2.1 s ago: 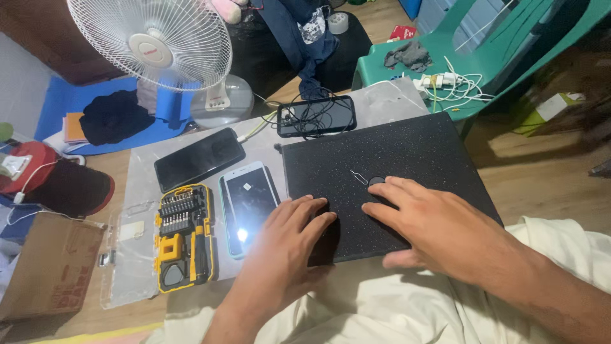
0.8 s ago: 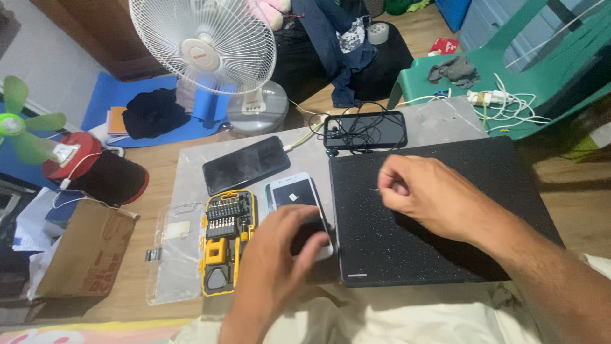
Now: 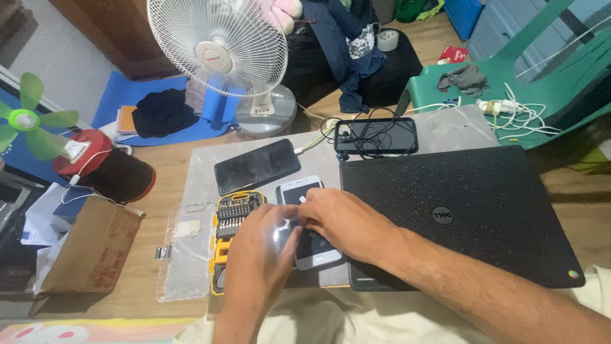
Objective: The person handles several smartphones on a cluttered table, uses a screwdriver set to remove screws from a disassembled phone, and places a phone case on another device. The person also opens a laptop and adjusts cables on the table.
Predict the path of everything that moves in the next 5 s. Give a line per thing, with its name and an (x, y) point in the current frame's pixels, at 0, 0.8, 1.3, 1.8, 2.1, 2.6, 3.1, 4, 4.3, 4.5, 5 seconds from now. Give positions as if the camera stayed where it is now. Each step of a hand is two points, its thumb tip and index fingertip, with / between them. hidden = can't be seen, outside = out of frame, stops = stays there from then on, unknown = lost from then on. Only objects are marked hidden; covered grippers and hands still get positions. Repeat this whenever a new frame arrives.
black Dell laptop: (449, 216) (449, 216) (449, 216) (451, 215) (454, 214) (459, 206) (450, 218) (436, 172) stops
metal SIM ejector pin: (311, 214) (300, 223) stops
left hand: (297, 230)/(292, 211) (375, 300)/(381, 224) (380, 300)/(380, 224) (374, 292)/(362, 217) (367, 288)/(356, 221) (375, 284)/(327, 190) (378, 286)/(333, 194) (379, 285)/(348, 210) (368, 271)/(348, 207) (326, 179)/(325, 162) (325, 159)/(332, 150)
right hand: (306, 228)/(309, 226) (425, 300)/(401, 226) (428, 296)/(404, 224) (432, 290)/(404, 225) (434, 285)/(405, 227) (441, 262)/(410, 224) (429, 183)/(412, 159) (401, 59)/(392, 46) (405, 71)/(401, 59) (407, 67)/(404, 53) (400, 62)/(390, 56)

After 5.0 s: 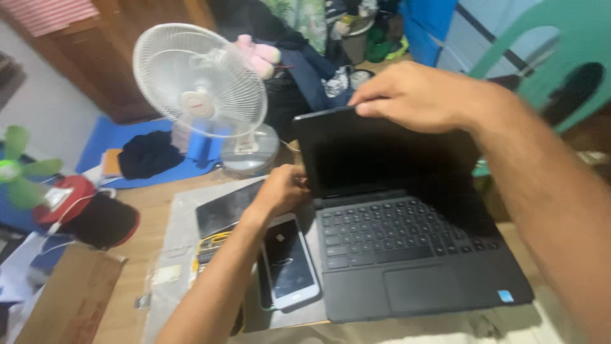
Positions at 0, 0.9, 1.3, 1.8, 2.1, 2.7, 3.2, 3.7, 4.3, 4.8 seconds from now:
black Dell laptop: (401, 205) (384, 205) (392, 204) (403, 205) (405, 203) (418, 200) (413, 201) stops
black wired earphones: (338, 173) (338, 173) (338, 173) (338, 173) (338, 173) (298, 170) (301, 171) (301, 172) (297, 179) (298, 178)
left hand: (306, 192)/(313, 183) (291, 195)/(295, 185) (296, 191)/(295, 184) (273, 190)/(272, 180) (249, 195)/(248, 186) (306, 202)/(313, 190) (315, 206)/(318, 197) (309, 204)/(305, 194) (298, 200)/(296, 193) (255, 187)/(255, 184)
right hand: (361, 111)/(353, 105) (394, 96)/(384, 90) (398, 98)/(388, 89) (404, 101)/(393, 96) (408, 103)/(394, 101) (431, 107)/(414, 107) (425, 109)/(407, 110) stops

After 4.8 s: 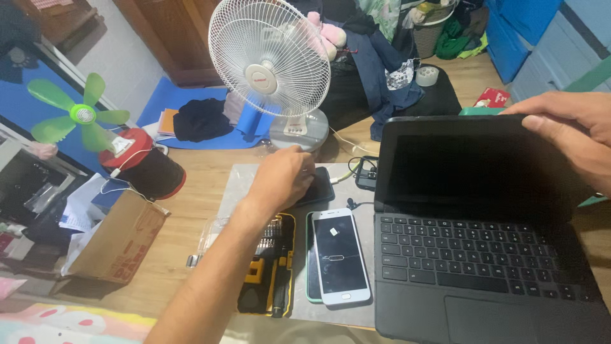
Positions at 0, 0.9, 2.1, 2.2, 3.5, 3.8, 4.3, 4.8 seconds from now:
black Dell laptop: (477, 223) (473, 225) (473, 224) (471, 226) (497, 225) (499, 232) (507, 245) (504, 268)
left hand: (309, 176)/(309, 173) (339, 174)/(331, 173) (349, 266)/(350, 250) (349, 269)/(349, 254) (411, 174)/(418, 111) (407, 183)/(414, 120) (406, 202)/(418, 149) (385, 283)/(412, 263)
right hand: (527, 122)/(501, 120) (520, 118)/(496, 114) (538, 132)/(512, 111) (537, 136)/(512, 115) (576, 114)/(548, 96) (569, 133)/(548, 108) (602, 172)/(562, 143) (602, 320)/(557, 273)

